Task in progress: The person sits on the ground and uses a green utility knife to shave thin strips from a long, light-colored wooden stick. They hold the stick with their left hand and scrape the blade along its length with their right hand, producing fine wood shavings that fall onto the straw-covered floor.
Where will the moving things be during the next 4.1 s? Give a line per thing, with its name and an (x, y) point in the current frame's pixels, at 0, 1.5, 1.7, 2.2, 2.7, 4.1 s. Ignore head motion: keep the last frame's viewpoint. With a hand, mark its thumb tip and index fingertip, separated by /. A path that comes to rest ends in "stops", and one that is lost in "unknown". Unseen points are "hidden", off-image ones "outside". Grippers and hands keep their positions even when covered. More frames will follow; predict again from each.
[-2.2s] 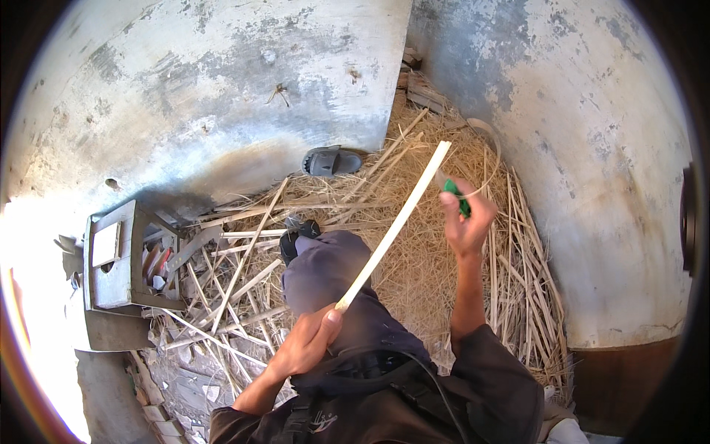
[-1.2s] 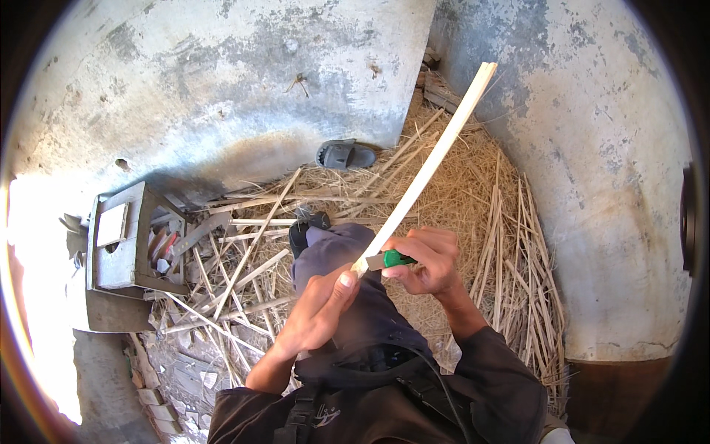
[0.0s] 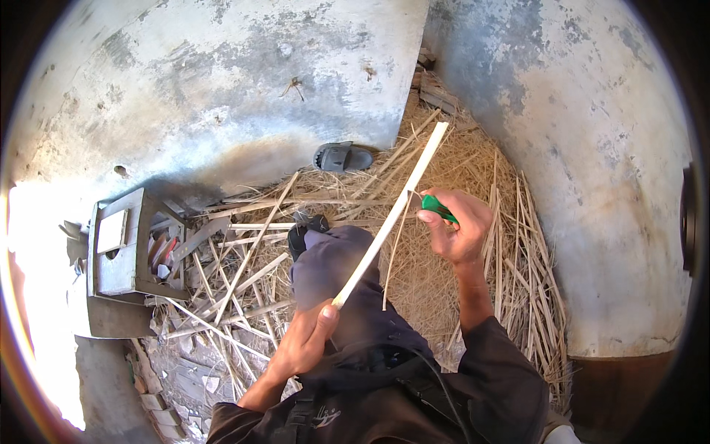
long pale wooden stick: (392, 219) (397, 172) (392, 172) (388, 182) (382, 192) (391, 186)
green utility knife: (436, 206) (375, 257) stops
left hand: (328, 303)/(329, 329) (335, 266)/(341, 295) (333, 269)/(340, 299) (332, 277)/(340, 299) (328, 284)/(332, 308) (332, 281)/(334, 292)
right hand: (417, 206)/(426, 193) (368, 262)/(371, 245) (367, 263)/(369, 245) (368, 265)/(370, 248) (371, 268)/(372, 248) (369, 262)/(373, 246)

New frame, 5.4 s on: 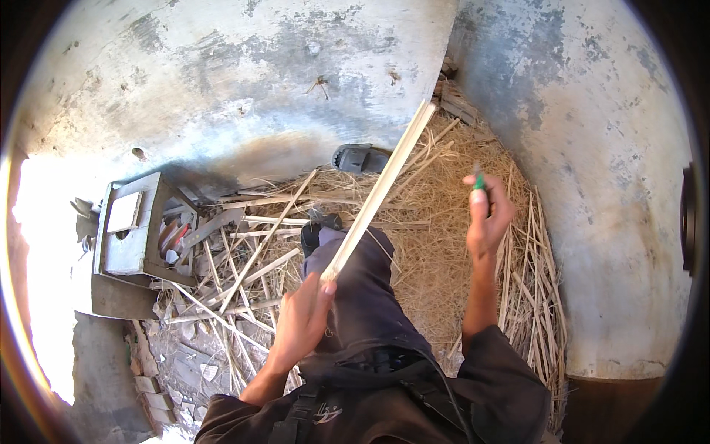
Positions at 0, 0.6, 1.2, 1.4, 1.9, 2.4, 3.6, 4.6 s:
long pale wooden stick: (376, 198) (425, 175) (417, 183) (414, 188) (378, 219) (399, 188) (387, 187) (401, 199)
green utility knife: (479, 184) (400, 245) (396, 253) (395, 259) (492, 186) (394, 257) (424, 231) (407, 239)
left hand: (330, 284)/(325, 296) (365, 260)/(347, 271) (355, 270)/(348, 279) (353, 277)/(346, 286) (330, 302)/(326, 314) (345, 278)/(351, 282) (334, 283)/(328, 294) (344, 284)/(344, 291)
right hand: (473, 191)/(470, 179) (390, 250)/(394, 233) (388, 257)/(396, 240) (387, 262)/(395, 243) (487, 183)/(481, 174) (386, 262)/(390, 248) (411, 234)/(414, 220) (399, 242)/(406, 229)

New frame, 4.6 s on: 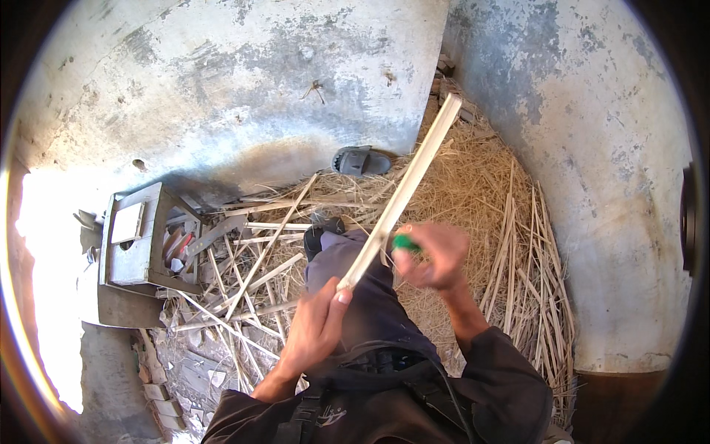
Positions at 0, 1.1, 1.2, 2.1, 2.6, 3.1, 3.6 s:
long pale wooden stick: (398, 202) (362, 236) (366, 226) (394, 192) (394, 218) (371, 244) (400, 243)
green utility knife: (405, 242) (486, 164) (482, 167) (388, 256) (438, 206) (508, 152) (449, 211)
left hand: (343, 288)/(344, 296) (320, 312)/(321, 326) (319, 306)/(321, 323) (337, 275)/(337, 305) (336, 299)/(334, 328) (322, 320)/(321, 345) (360, 287)/(354, 277)
right hand: (396, 246)/(404, 232) (480, 162)/(477, 161) (474, 166)/(472, 164) (380, 260)/(386, 245) (423, 212)/(424, 197) (505, 154)/(492, 149) (432, 203)/(412, 207)

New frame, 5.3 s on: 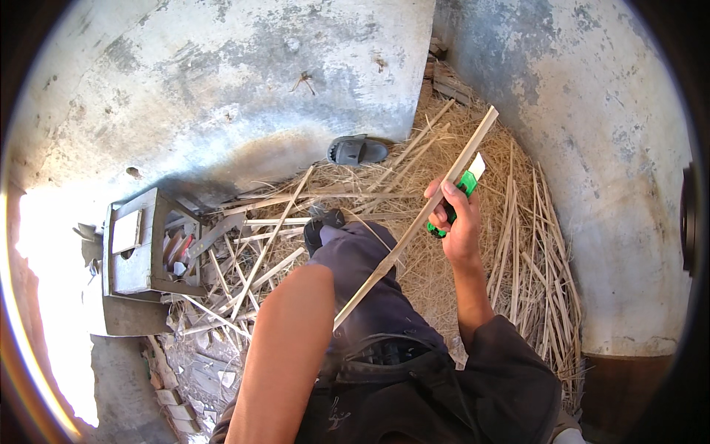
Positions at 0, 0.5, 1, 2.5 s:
long pale wooden stick: (402, 245) (404, 247) (424, 227) (417, 179)
green utility knife: (458, 195) (466, 195) (482, 201) (406, 243)
right hand: (447, 181)/(429, 194) (455, 180)/(433, 191) (470, 186)/(442, 192) (397, 249)/(404, 227)

